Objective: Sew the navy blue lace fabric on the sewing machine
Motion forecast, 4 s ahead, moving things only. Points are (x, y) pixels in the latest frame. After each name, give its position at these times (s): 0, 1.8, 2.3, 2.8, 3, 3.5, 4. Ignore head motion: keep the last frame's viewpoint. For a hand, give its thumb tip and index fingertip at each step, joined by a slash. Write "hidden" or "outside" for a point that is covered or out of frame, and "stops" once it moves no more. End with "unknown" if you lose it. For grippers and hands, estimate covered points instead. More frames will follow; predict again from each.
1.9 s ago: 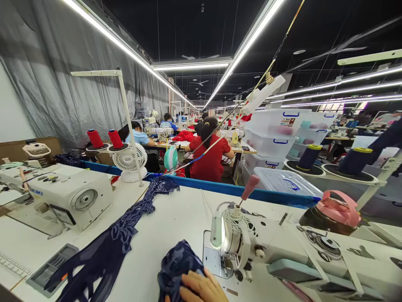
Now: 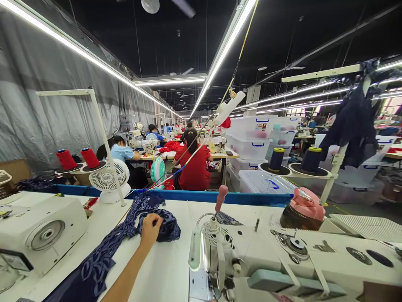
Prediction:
navy lace cup piece: hidden hidden outside outside (171, 298) (169, 284) (181, 275)
left hand: (163, 215)/(160, 218) (145, 208)/(146, 217) (179, 297)/(180, 277) (173, 295)/(175, 291) (178, 293)/(188, 289) outside/(197, 298) (200, 290)/(211, 274)

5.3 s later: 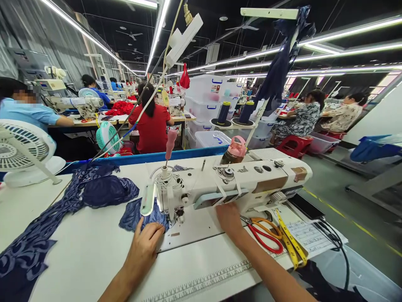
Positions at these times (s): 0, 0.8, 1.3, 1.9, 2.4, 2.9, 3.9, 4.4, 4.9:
left hand: (147, 239)/(165, 231) (146, 242)/(165, 231) (147, 243)/(165, 230) (158, 236)/(162, 237) (156, 224)/(160, 238) (165, 229)/(162, 242) (154, 226)/(155, 235) (160, 228)/(162, 233) (162, 229)/(162, 232)

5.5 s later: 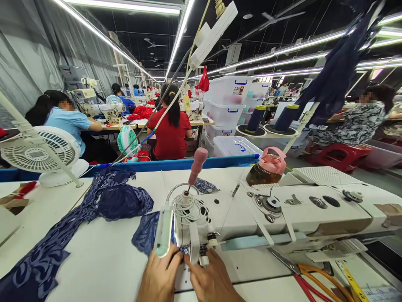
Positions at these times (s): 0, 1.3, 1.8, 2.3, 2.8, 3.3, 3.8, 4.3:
right hand: (195, 269)/(184, 255) (198, 264)/(183, 253) (208, 259)/(199, 250) (208, 264)/(199, 251) unknown

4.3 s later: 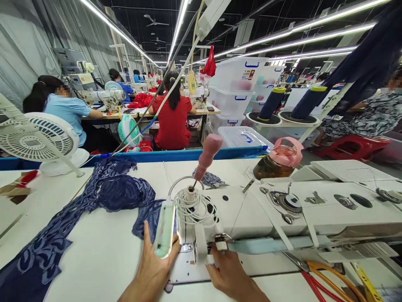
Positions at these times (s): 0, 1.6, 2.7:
navy lace cup piece: (152, 221) (147, 267) hidden
left hand: (169, 250)/(182, 243) (155, 292)/(158, 286) unknown
right hand: (213, 254)/(199, 245) (175, 287)/(170, 294) unknown

